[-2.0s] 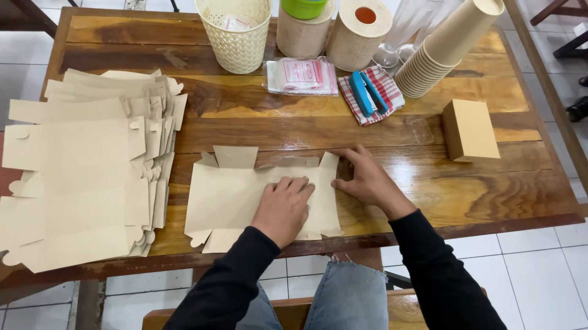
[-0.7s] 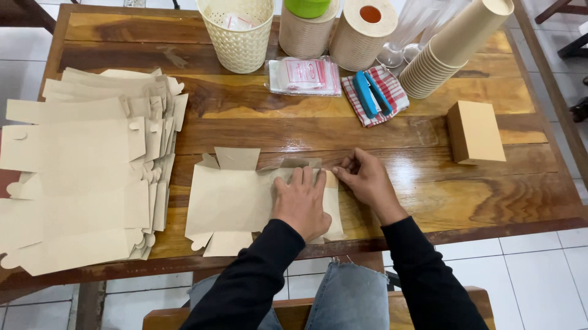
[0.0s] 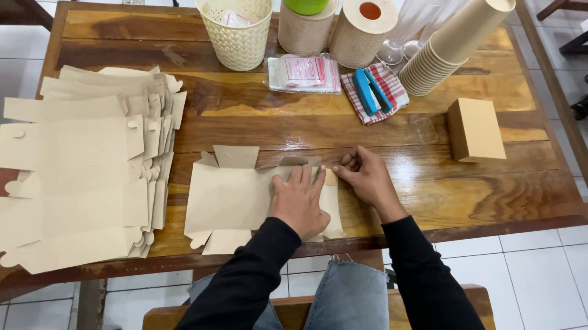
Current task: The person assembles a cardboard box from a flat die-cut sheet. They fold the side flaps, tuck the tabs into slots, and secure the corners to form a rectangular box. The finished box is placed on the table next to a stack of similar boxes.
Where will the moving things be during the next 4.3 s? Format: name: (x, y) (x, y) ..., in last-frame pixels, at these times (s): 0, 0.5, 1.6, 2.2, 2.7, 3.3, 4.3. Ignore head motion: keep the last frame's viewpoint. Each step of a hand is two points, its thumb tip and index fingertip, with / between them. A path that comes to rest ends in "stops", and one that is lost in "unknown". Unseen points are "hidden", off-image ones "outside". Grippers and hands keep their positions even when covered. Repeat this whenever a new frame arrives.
die-cut cardboard box blank: (261, 199) (261, 198) (266, 195) (275, 190) (295, 196) (302, 199) (302, 200)
left hand: (316, 216)/(321, 170) (313, 212)/(316, 188) (237, 207)/(245, 187) (256, 211)/(252, 188) (300, 241)/(272, 206) (289, 200)/(283, 192) (260, 156)/(256, 142)
right hand: (336, 169)/(343, 162) (337, 174)/(343, 161) (340, 170)/(349, 153) (353, 162)/(354, 157) (355, 166)/(356, 163) (329, 179)/(339, 157) (327, 127)/(324, 120)

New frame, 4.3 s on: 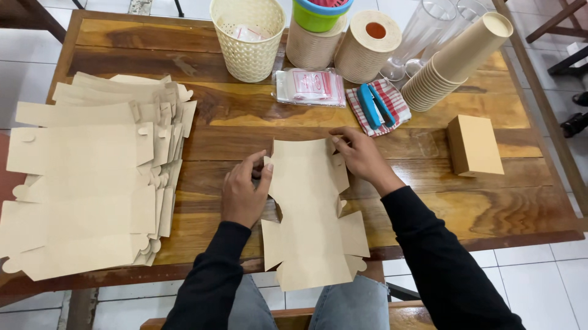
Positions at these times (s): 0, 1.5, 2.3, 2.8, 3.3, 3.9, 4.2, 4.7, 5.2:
die-cut cardboard box blank: (308, 210) (317, 219) stops
left hand: (270, 166)/(265, 152) (345, 163)/(337, 158) (336, 161)/(336, 160) (332, 159)/(336, 160) (337, 159)/(336, 158) (336, 161)/(337, 159) (337, 165)/(335, 161) (338, 171)/(337, 166) (331, 181)/(330, 184)
right hand: (334, 139)/(330, 132) (340, 158)/(335, 149) (342, 160)/(350, 147) (338, 161)/(345, 148) (343, 157)/(345, 157) (336, 157)/(337, 156) (336, 157)/(338, 156) (338, 160)/(339, 157) (334, 162)/(337, 163)

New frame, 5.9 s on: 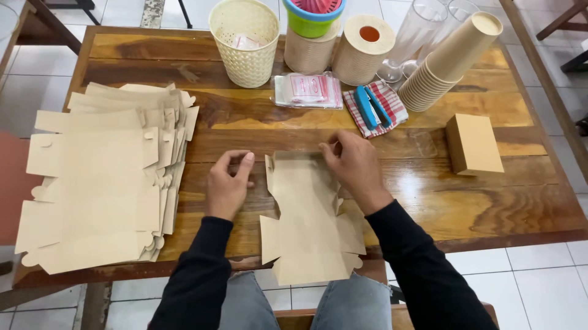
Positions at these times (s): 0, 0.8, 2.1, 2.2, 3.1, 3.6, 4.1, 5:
left hand: (250, 156)/(250, 155) (261, 160)/(248, 146) (263, 164)/(246, 148) (264, 164)/(246, 149) (265, 162)/(243, 144) (277, 158)/(273, 153) (274, 160)/(270, 147) (273, 160)/(272, 141)
right hand: (322, 147)/(331, 142) (275, 162)/(279, 161) (275, 161)/(277, 161) (276, 161)/(277, 162) (272, 165)/(273, 161) (276, 160)/(275, 166) (281, 163)/(279, 167) (333, 157)/(337, 148)

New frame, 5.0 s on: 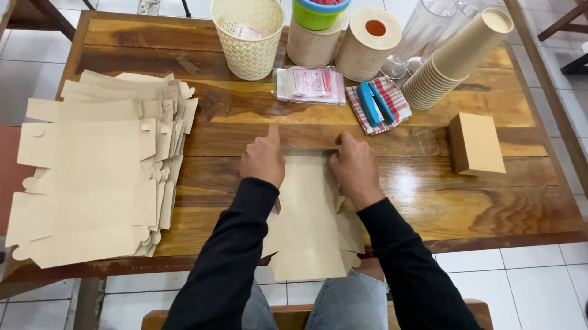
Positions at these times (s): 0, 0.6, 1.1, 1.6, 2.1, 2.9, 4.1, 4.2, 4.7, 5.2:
die-cut cardboard box blank: (308, 213) (311, 211) (310, 209) (309, 209) (311, 207) (313, 199) (310, 187) (309, 186) (311, 189) (313, 196)
left hand: (274, 155)/(273, 136) (274, 153)/(274, 128) (283, 154)/(274, 138) (283, 149)/(283, 131) (258, 188)/(258, 184) (337, 223)/(319, 222) (333, 210)/(323, 196) (334, 209)/(324, 195) (337, 209)/(325, 198) (341, 211)/(330, 204)
right hand: (334, 154)/(339, 144) (338, 154)/(342, 139) (335, 151)/(344, 144) (339, 150)/(342, 142) (349, 167)/(350, 171) (337, 197)/(343, 187) (345, 200)/(348, 186) (338, 203)/(346, 192) (344, 210)/(345, 200) (350, 212)/(347, 213)

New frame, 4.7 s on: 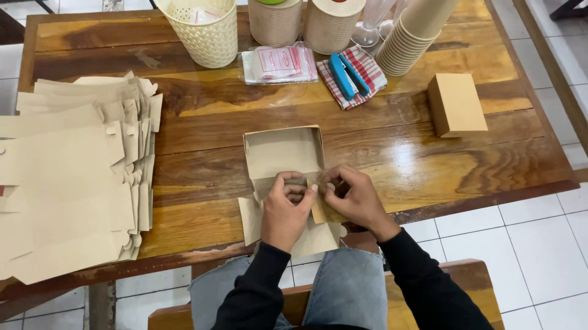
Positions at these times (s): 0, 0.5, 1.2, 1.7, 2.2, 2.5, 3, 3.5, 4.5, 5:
die-cut cardboard box blank: (285, 171) (287, 178) (300, 189) (286, 184) (289, 183) stops
left hand: (312, 188)/(301, 178) (317, 190)/(307, 184) (298, 191)/(304, 171) (322, 210)/(308, 189) (310, 208)/(291, 187) (315, 206)/(311, 190) (323, 208)/(318, 189) (326, 207)/(321, 189) (332, 214)/(316, 189) (332, 207)/(317, 183)
right hand: (322, 189)/(321, 179) (325, 190)/(323, 191) (322, 188)/(322, 191) (323, 196)/(324, 195) (322, 198)/(321, 194) (323, 198)/(323, 195) (325, 196)/(323, 193) (331, 193)/(327, 193) (330, 195)/(333, 187) (337, 182)/(332, 176)

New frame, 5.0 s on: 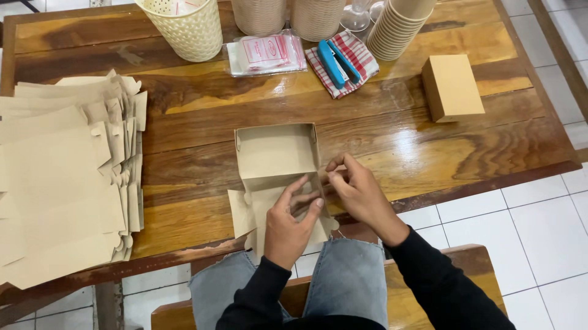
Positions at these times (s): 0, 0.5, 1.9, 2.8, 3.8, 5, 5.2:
die-cut cardboard box blank: (279, 182) (283, 175) (267, 168) (274, 169) (276, 173) stops
left hand: (322, 200)/(307, 175) (247, 222)/(242, 222) (241, 191)/(194, 165) (264, 218)/(206, 174) (270, 207)/(201, 174) (275, 211)/(206, 173) (274, 218)/(203, 173)
right hand: (327, 174)/(323, 168) (322, 164)/(316, 143) (274, 223)/(269, 213) (277, 208)/(274, 193) (278, 203)/(275, 192) stops

